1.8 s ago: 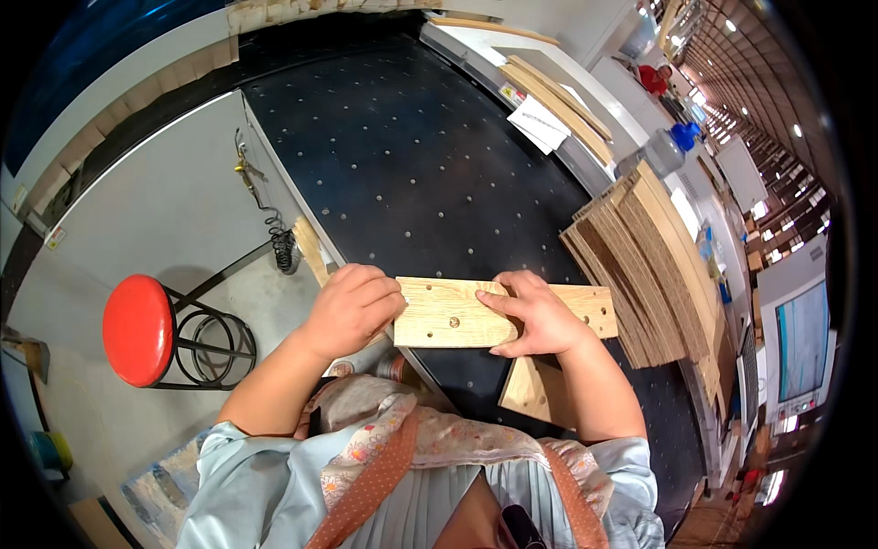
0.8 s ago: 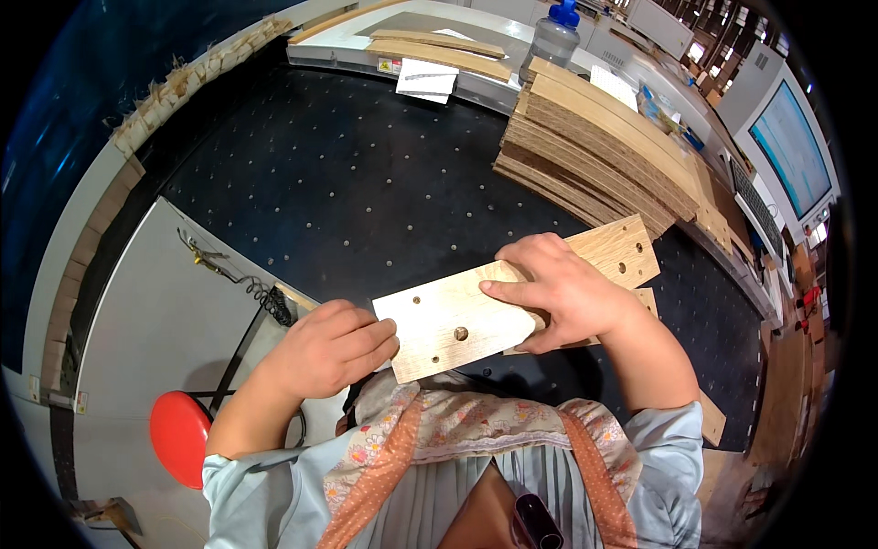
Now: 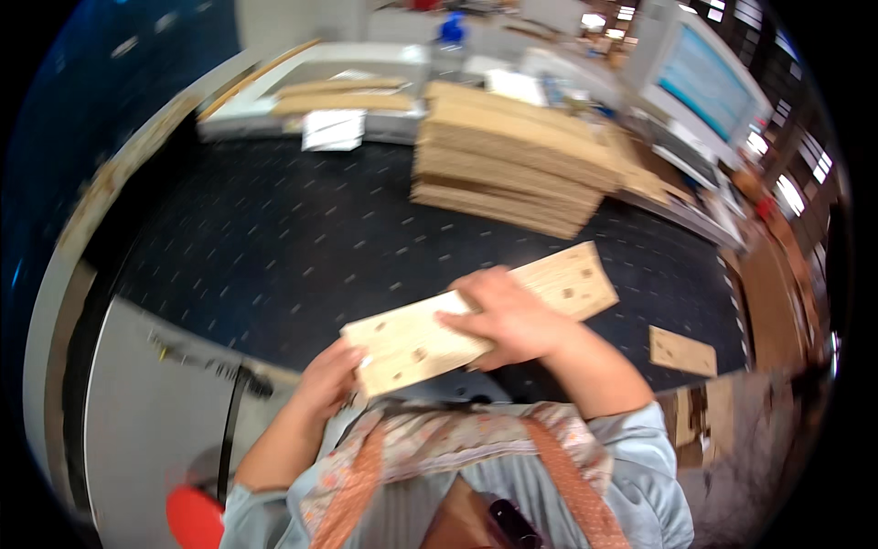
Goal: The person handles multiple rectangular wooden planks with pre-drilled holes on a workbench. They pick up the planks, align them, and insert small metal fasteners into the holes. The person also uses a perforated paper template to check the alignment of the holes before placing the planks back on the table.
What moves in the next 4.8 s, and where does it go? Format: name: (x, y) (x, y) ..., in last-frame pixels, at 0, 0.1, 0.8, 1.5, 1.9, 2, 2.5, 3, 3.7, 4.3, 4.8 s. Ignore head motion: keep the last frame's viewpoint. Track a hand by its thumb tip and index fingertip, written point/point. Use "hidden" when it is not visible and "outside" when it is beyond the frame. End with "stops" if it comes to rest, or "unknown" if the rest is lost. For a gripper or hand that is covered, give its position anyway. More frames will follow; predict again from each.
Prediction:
drilled wooden plank: (483, 317) (494, 322) (564, 346) (585, 345) (586, 347) (586, 347) (588, 347) (593, 347) (604, 356) stops
drilled wooden plank: (531, 313) (531, 313) (531, 313) (534, 312) (532, 311) (531, 311) (535, 310) (536, 308) (506, 274) (522, 302) (579, 338)
left hand: (361, 351)/(373, 336) (364, 355)/(371, 338) (394, 338)/(391, 325) (453, 371)/(461, 313) (459, 370)/(460, 303) (457, 370)/(459, 304) (448, 370)/(455, 304) (442, 368)/(449, 301) (397, 288)/(394, 271) (422, 363)/(419, 301) (497, 385)/(510, 332)
right hand: (482, 363)/(441, 315) (474, 369)/(439, 323) (548, 379)/(530, 343) (622, 308)/(630, 288) (562, 328)/(559, 302) (561, 346)/(559, 319) (568, 388)/(570, 365) (572, 391)/(573, 373) (539, 371)/(559, 339) (487, 326)/(476, 312) (557, 356)/(546, 347)

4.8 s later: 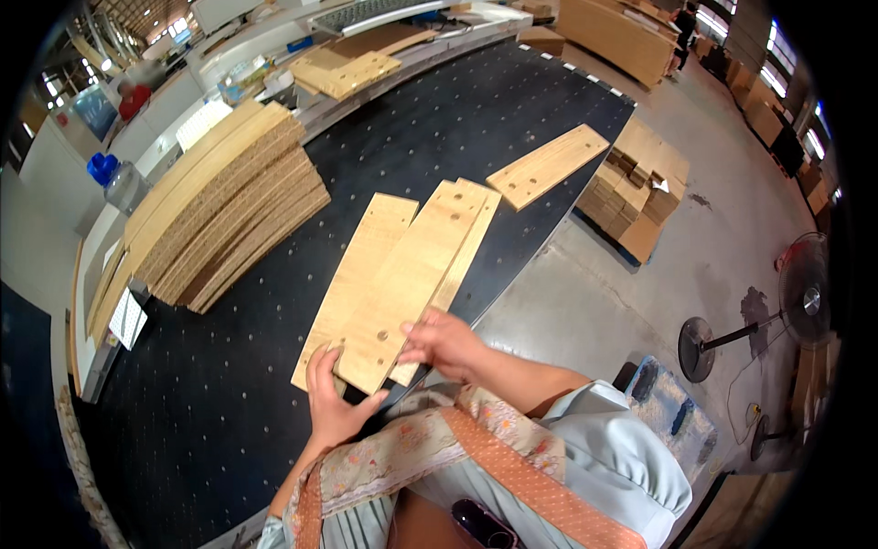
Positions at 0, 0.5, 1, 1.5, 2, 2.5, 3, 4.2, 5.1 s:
drilled wooden plank: (412, 283) (427, 272) (434, 275) (435, 275) (436, 273) (442, 260) (433, 286) stops
drilled wooden plank: (549, 166) (549, 166) (549, 166) (549, 166) (549, 166) (549, 166) (549, 166) (522, 154) (498, 164)
left hand: (382, 393)/(339, 351) (393, 384)/(359, 337) (402, 390)/(366, 340) (405, 389)/(369, 337) (407, 389)/(375, 334) (420, 361)/(397, 298) (416, 390)/(385, 332) (505, 158)/(507, 163) (563, 250)/(553, 225)
right hand: (403, 323)/(392, 320) (513, 253)/(501, 248) (521, 251)/(511, 242) (517, 251)/(509, 241) (494, 258)/(490, 247) (492, 257)/(487, 247) (567, 241)/(555, 225) (542, 176)/(525, 137) (544, 128)/(529, 101)

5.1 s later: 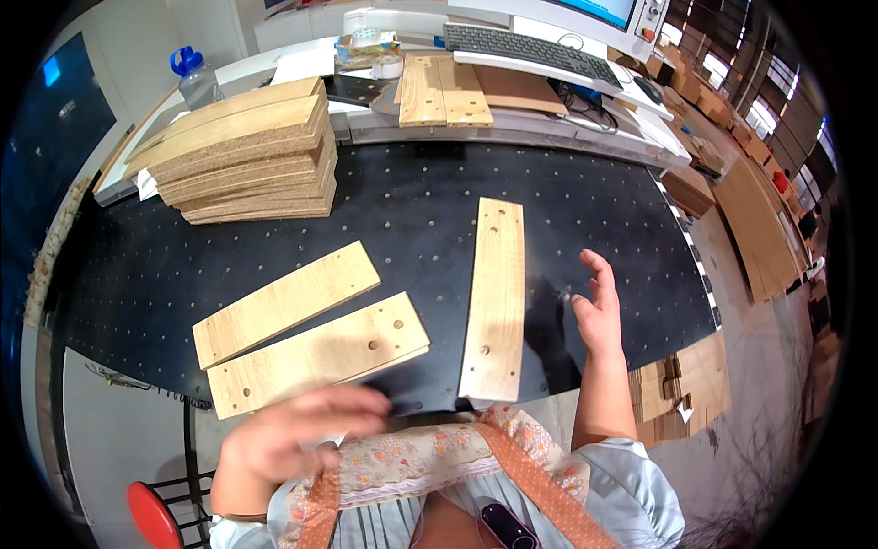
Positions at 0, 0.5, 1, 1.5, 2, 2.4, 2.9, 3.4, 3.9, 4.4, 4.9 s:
drilled wooden plank: (497, 298) (495, 297) (498, 293) (503, 284) (498, 283) (475, 258) (475, 258) (475, 258) (481, 267) (249, 283) (204, 296)
left hand: (346, 461)/(375, 433) (225, 463)/(250, 430) (225, 422)/(233, 384) (241, 401)/(242, 359) (246, 401)/(249, 357) (254, 408)/(248, 362) (256, 394)/(249, 354) (229, 387)/(220, 357) (206, 361)/(186, 326) (219, 369)/(208, 315) (210, 342)/(200, 282)
right hand: (579, 296)/(587, 254) (510, 313)/(548, 286) (498, 336)/(528, 284) (498, 324)/(532, 275) (501, 314)/(526, 267) (500, 121)/(520, 137) (523, 128)/(519, 129) (515, 192)/(531, 187) (524, 305)/(535, 261) (363, 313)/(333, 256) (320, 323)/(289, 266)

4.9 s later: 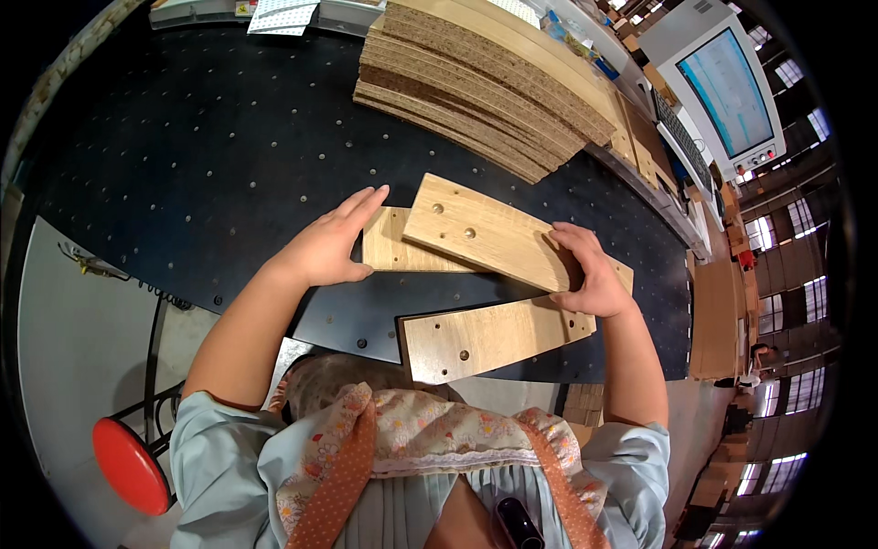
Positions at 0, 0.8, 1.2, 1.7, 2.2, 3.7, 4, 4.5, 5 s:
drilled wooden plank: (466, 247) (468, 243) (474, 243) (452, 219) (419, 236) (457, 230) stops
drilled wooden plank: (528, 248) (561, 198) (585, 212) (603, 216) (556, 231) (506, 222) (583, 287) (576, 334) (445, 125)
left hand: (364, 270)/(383, 186) (360, 274)/(370, 179) (358, 262)/(366, 185) (353, 205)/(361, 220) (309, 245)/(320, 234) (444, 277)/(462, 194) (532, 284)/(552, 204) (339, 180)/(334, 198) (348, 198)/(365, 170)
right hand: (559, 298)/(554, 236) (601, 254)/(597, 195) (607, 268)/(608, 206) (615, 272)/(621, 210) (557, 265)/(550, 212) (490, 275)/(457, 243) (562, 275)/(548, 259) (582, 340)/(581, 321) (436, 220)/(440, 170)

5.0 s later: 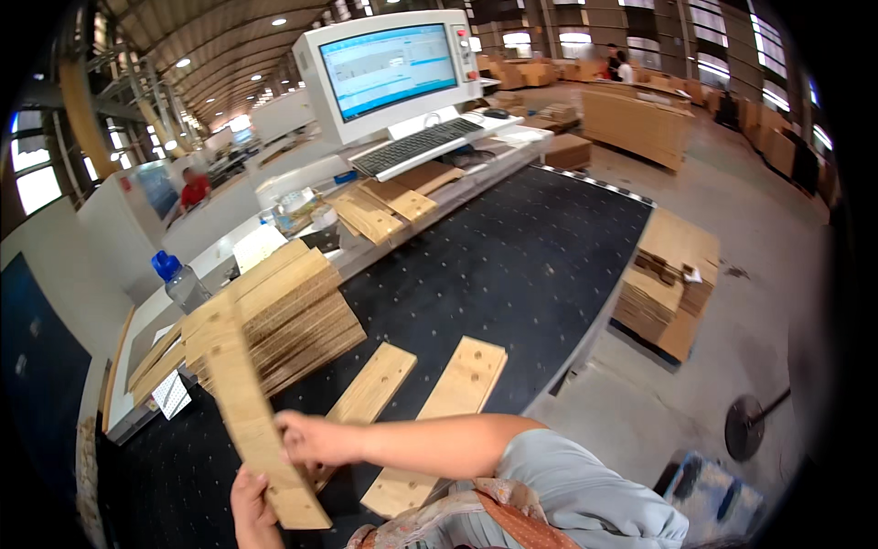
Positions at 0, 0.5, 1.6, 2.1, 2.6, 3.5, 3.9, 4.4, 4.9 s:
drilled wooden plank: (251, 412) hidden hidden hidden hidden hidden hidden outside (298, 477)
perforated white and yellow paper sheet: (259, 247) (259, 247) (259, 247) (259, 247) (284, 241) (279, 250) (275, 250) (297, 229) (341, 462)
right hand: (294, 452)/(281, 424) (461, 361)/(441, 355) (315, 241)/(308, 237) (310, 249)/(299, 241) (333, 238)/(320, 229) (297, 246)/(300, 231) (291, 242)/(293, 242) (326, 219)/(330, 210) (407, 412)/(410, 408)

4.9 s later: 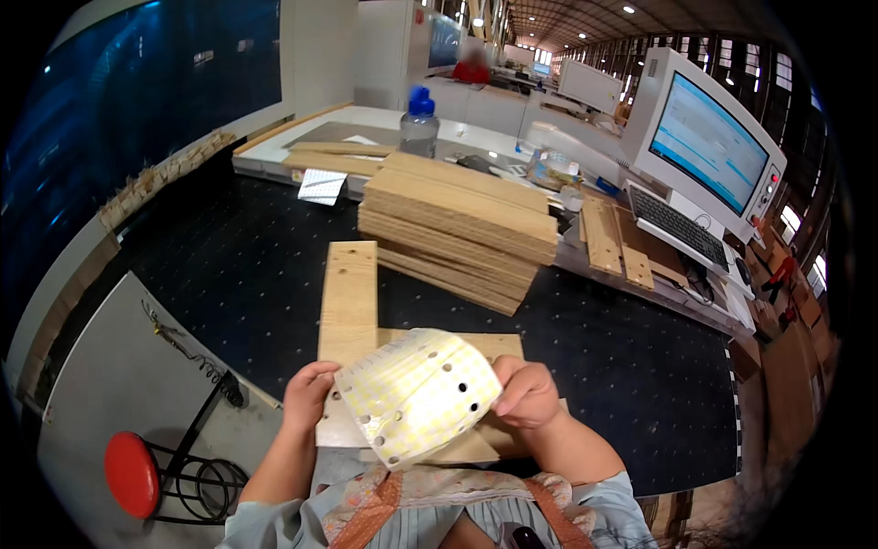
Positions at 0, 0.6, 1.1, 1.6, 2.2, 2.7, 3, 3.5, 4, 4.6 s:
drilled wooden plank: (347, 343) (285, 322) (306, 350) (302, 324) (303, 321) (327, 333) (322, 330) (327, 331) (351, 340) (353, 331)
perforated white and yellow paper sheet: (417, 394) (273, 379) (316, 389) (322, 383) (329, 382) (348, 327) (319, 331) (357, 313) (334, 318) (336, 312)
left hand: (332, 373)/(338, 368) (252, 341)/(280, 338) (263, 361)/(296, 362) (278, 361)/(297, 355) (280, 373)/(295, 361) (318, 384)/(323, 372) (320, 380)/(323, 365) (298, 383)/(324, 377) (318, 378)/(331, 368) (325, 371)/(339, 359)
right hand: (495, 412)/(501, 413) (389, 434)/(379, 437) (411, 440)/(399, 439) (425, 434)/(417, 433) (438, 416)/(432, 415) (417, 267)/(414, 254) (395, 385)/(394, 383) (400, 330)/(393, 307) (385, 321)/(387, 299) (385, 388)/(379, 374)

